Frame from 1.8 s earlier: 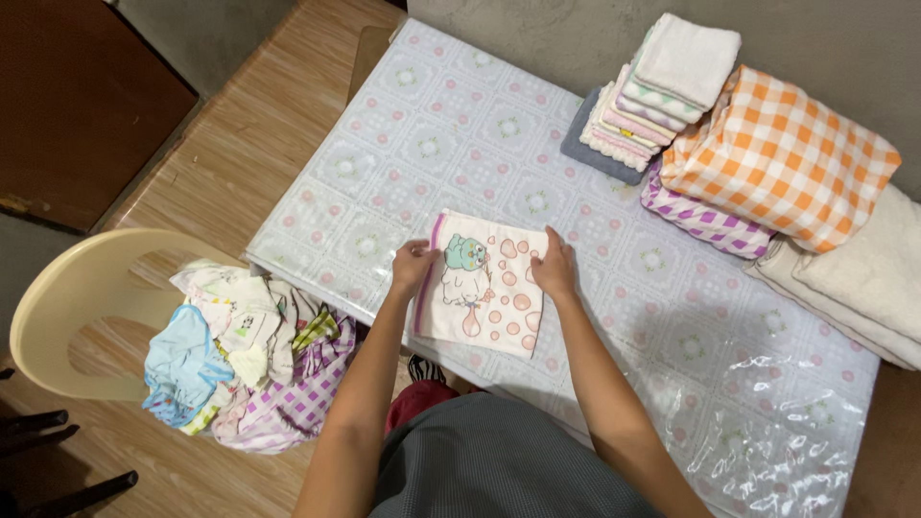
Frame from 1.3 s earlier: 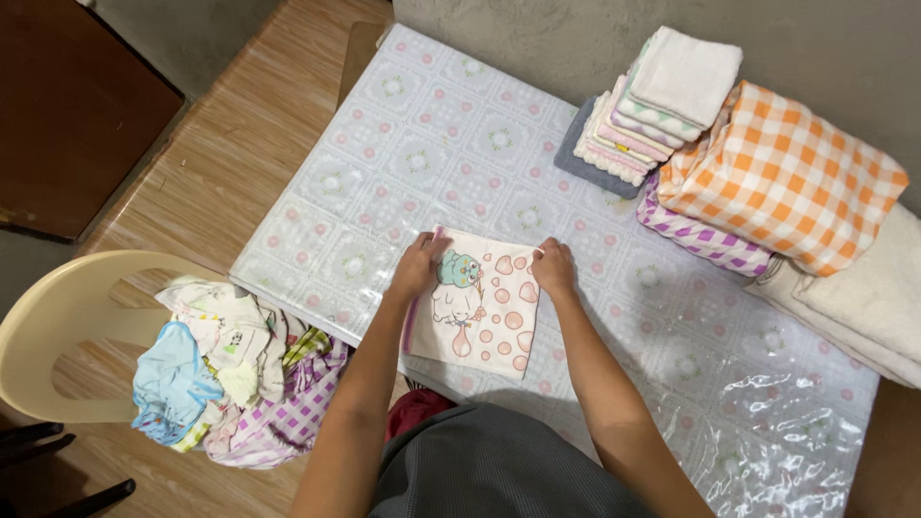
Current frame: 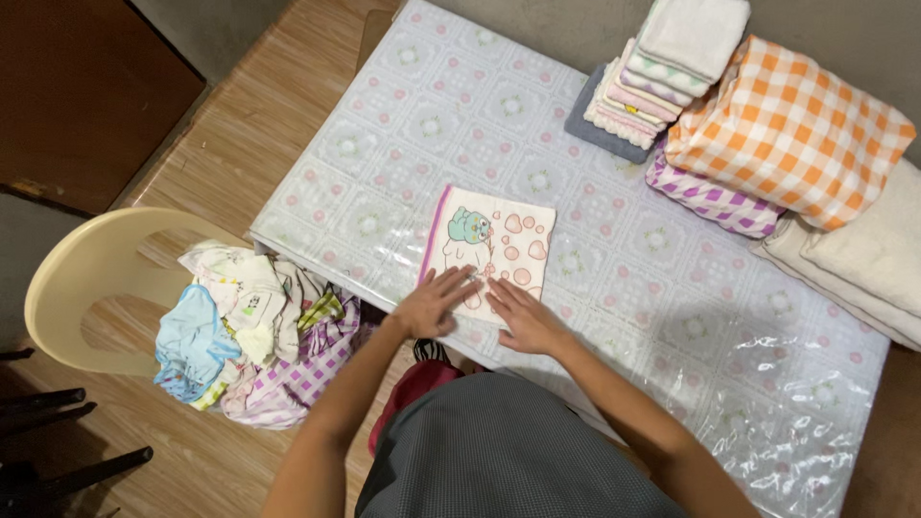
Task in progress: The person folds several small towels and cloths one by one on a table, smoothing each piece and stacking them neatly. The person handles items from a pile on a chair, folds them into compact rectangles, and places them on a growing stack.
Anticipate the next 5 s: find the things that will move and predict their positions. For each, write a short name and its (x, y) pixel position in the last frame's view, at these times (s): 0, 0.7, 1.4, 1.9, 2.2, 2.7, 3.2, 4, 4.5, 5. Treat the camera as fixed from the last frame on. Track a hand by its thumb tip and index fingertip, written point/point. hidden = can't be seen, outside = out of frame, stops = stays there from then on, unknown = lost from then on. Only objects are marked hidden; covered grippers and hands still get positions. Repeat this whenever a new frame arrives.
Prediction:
white cartoon towel with pink bubbles: (486, 252) (488, 267) (477, 261) (477, 260) (480, 260) (480, 264) (480, 264) (480, 265) (472, 263) (466, 265)
left hand: (453, 322)/(480, 284) (437, 252)/(438, 257) (428, 244)/(420, 249) (428, 243)/(406, 250) (463, 262)/(460, 246) (478, 282)/(461, 240) (476, 276)/(462, 239) (501, 287)/(489, 248) (485, 282)/(482, 249) (474, 289)/(471, 261)
right hand: (502, 331)/(489, 294) (536, 268)/(533, 257) (524, 233)/(531, 234) (524, 232)/(535, 235) (524, 234)/(536, 237) (484, 277)/(469, 250) (479, 267)/(477, 243) (521, 270)/(535, 262) (492, 267)/(494, 242) (465, 266)/(477, 233)

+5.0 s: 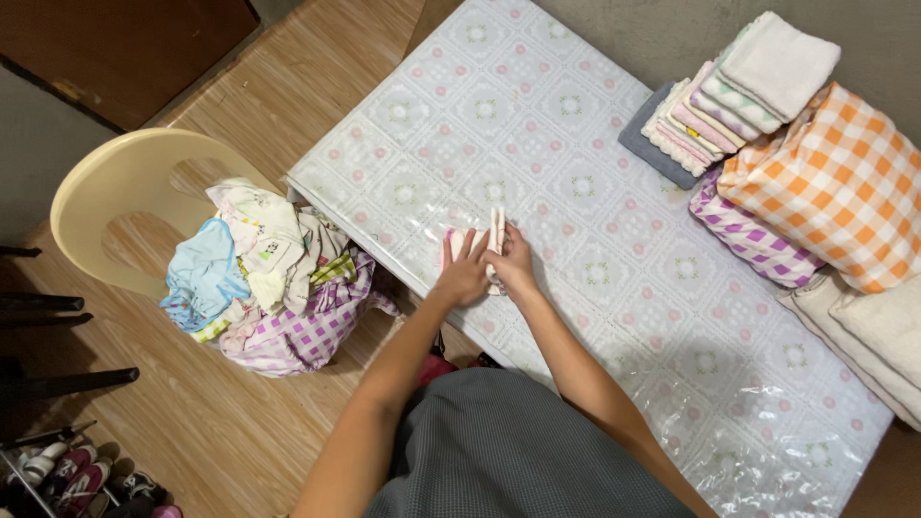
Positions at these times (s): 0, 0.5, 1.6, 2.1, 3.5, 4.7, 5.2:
white cartoon towel with pink bubbles: (486, 253) (473, 258) (464, 252) (472, 253) (517, 220) (768, 16) (742, 27)
left hand: (492, 278)/(492, 250) (441, 227)/(450, 243) (450, 230)/(440, 227) (483, 267)/(485, 237) (505, 232)/(501, 222) (720, 28)/outside (698, 34)/(697, 21)
right hand: (486, 254)/(502, 222) (441, 274)/(464, 231) (462, 257)/(470, 225) (489, 249)/(492, 222) (541, 229)/(543, 222) (775, 56)/(801, 24) (756, 53)/(775, 35)

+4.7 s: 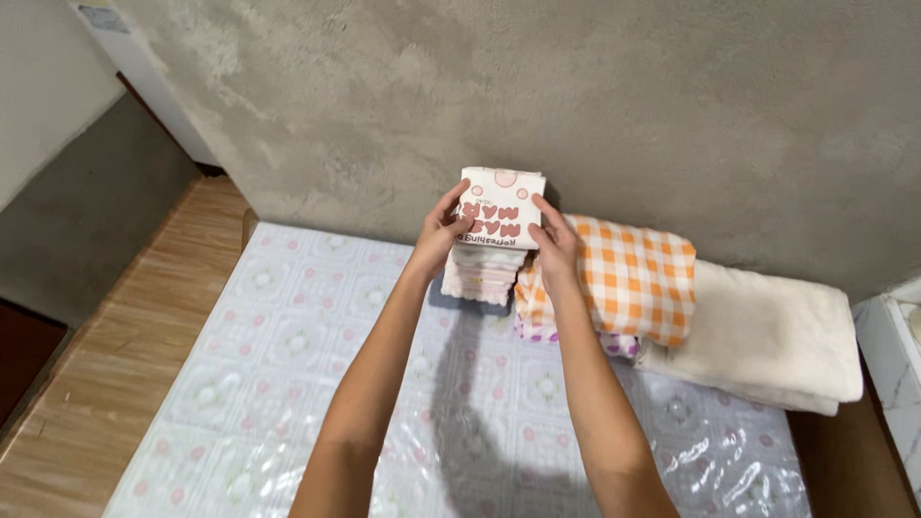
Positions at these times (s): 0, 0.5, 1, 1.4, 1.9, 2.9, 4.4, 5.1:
white cartoon towel with pink bubbles: (499, 207) (496, 202) (496, 198) (494, 205) (504, 246) stops
left hand: (471, 221)/(467, 181) (469, 211)/(467, 197) (464, 204)/(462, 201) (462, 204)/(458, 207) (415, 347)/(423, 342) outside outside outside
right hand: (528, 228)/(534, 197) (519, 218)/(527, 199) (477, 218)/(478, 193) (489, 249)/(498, 224) (468, 386)/(476, 364) outside outside outside

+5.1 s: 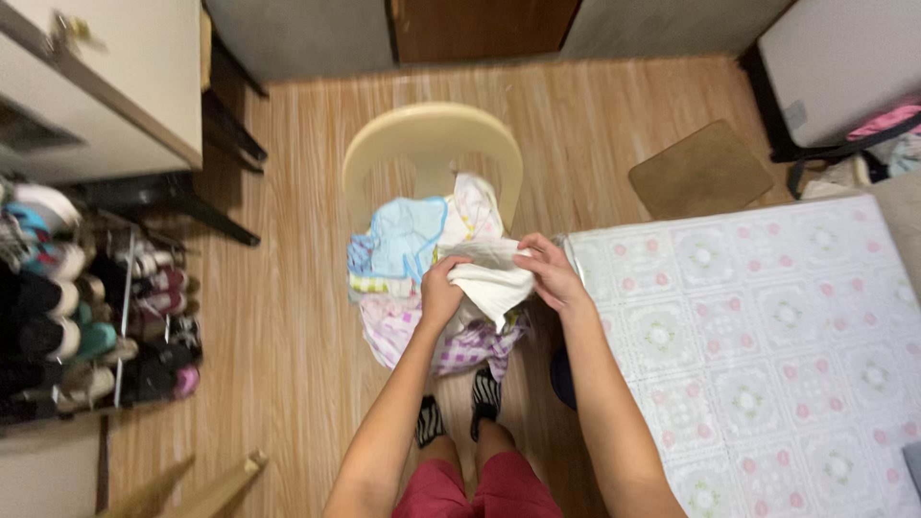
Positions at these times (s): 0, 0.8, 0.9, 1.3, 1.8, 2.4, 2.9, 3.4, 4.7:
white panda-print cloth: (489, 281) (653, 405) (670, 438) outside (844, 484) (905, 450) (826, 426) (837, 430) (801, 410)
left hand: (471, 276)/(471, 261) (716, 317)/(682, 319) (746, 312)/(706, 320) (770, 334)/(746, 352) (910, 350)/(905, 345) (778, 392)/(793, 390) (731, 379)/(711, 371) (712, 372)/(705, 357) (762, 327)/(741, 320)
right hand: (516, 260)/(517, 251) (653, 408)/(663, 379) (704, 433)/(708, 407) outside/(866, 499) outside/(901, 454) (843, 491)/(855, 477) (784, 463)/(781, 469) (792, 483)/(793, 488) (817, 402)/(811, 417)

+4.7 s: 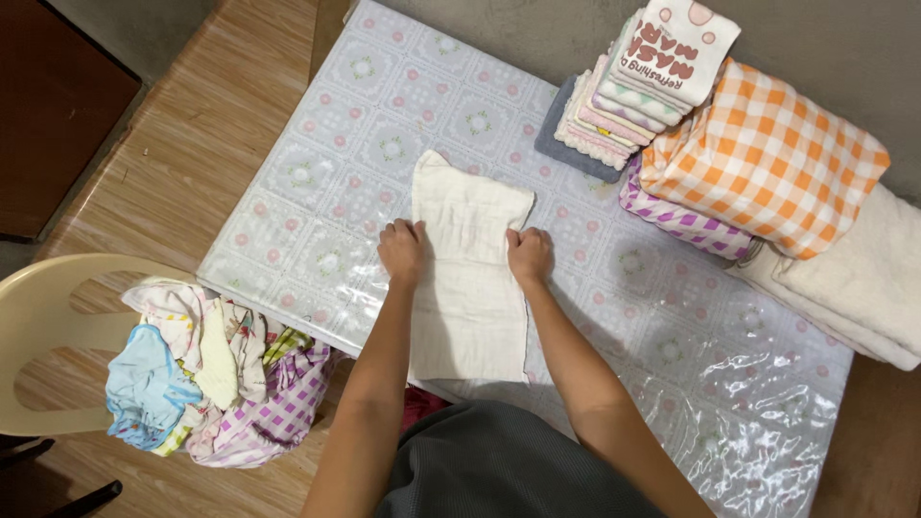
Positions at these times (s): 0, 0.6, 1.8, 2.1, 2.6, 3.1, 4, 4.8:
white panda-print cloth: (469, 270) (469, 273) (478, 275) (467, 281) (452, 332) (462, 350) (467, 307) (465, 302)
left hand: (420, 224)/(408, 230) (416, 226)/(423, 217) (414, 372)/(434, 343) (420, 375)/(436, 360) (398, 369)/(401, 370) (401, 330)/(419, 326) (425, 261)/(427, 245) (451, 257)/(455, 247)
right hand: (510, 230)/(522, 241) (518, 226)/(527, 227) (501, 379)/(504, 356) (502, 370)/(496, 362) (503, 368)/(496, 351) (514, 355)/(502, 327) (485, 279)/(488, 259) (469, 288)/(470, 264)

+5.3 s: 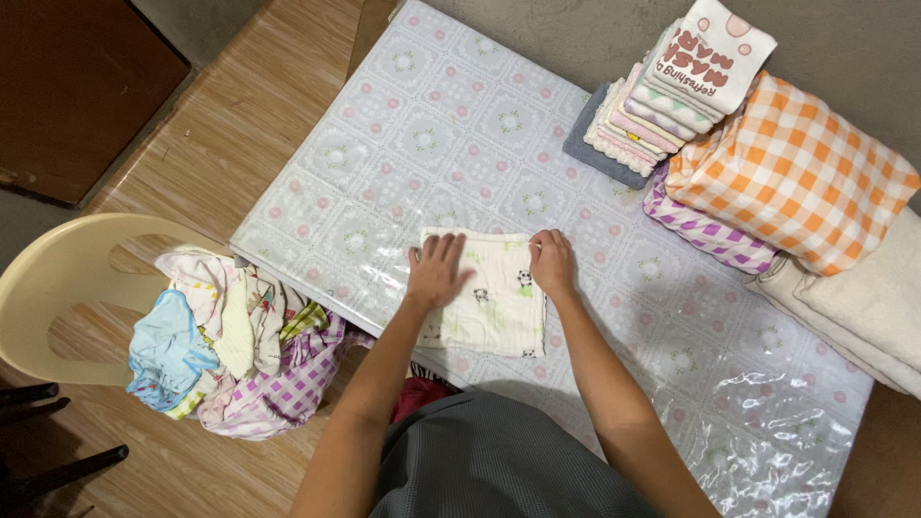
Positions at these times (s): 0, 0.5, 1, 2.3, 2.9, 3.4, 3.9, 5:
white panda-print cloth: (482, 292) (480, 290) (477, 301) (491, 287) (501, 298) (493, 330) (481, 288) (486, 284)
left hand: (474, 267)/(462, 237) (442, 252)/(435, 236) (428, 259)/(424, 249) (405, 270)/(412, 256) (432, 289)/(436, 277) (433, 267)/(437, 260) (428, 227)/(439, 216) (483, 308)/(480, 277)
right hand: (533, 246)/(535, 243) (527, 241)/(528, 236) (532, 255)/(533, 249) (580, 279)/(591, 264) (584, 296)/(585, 278) (568, 276)/(568, 266) (538, 241)/(542, 226) (482, 313)/(486, 282)

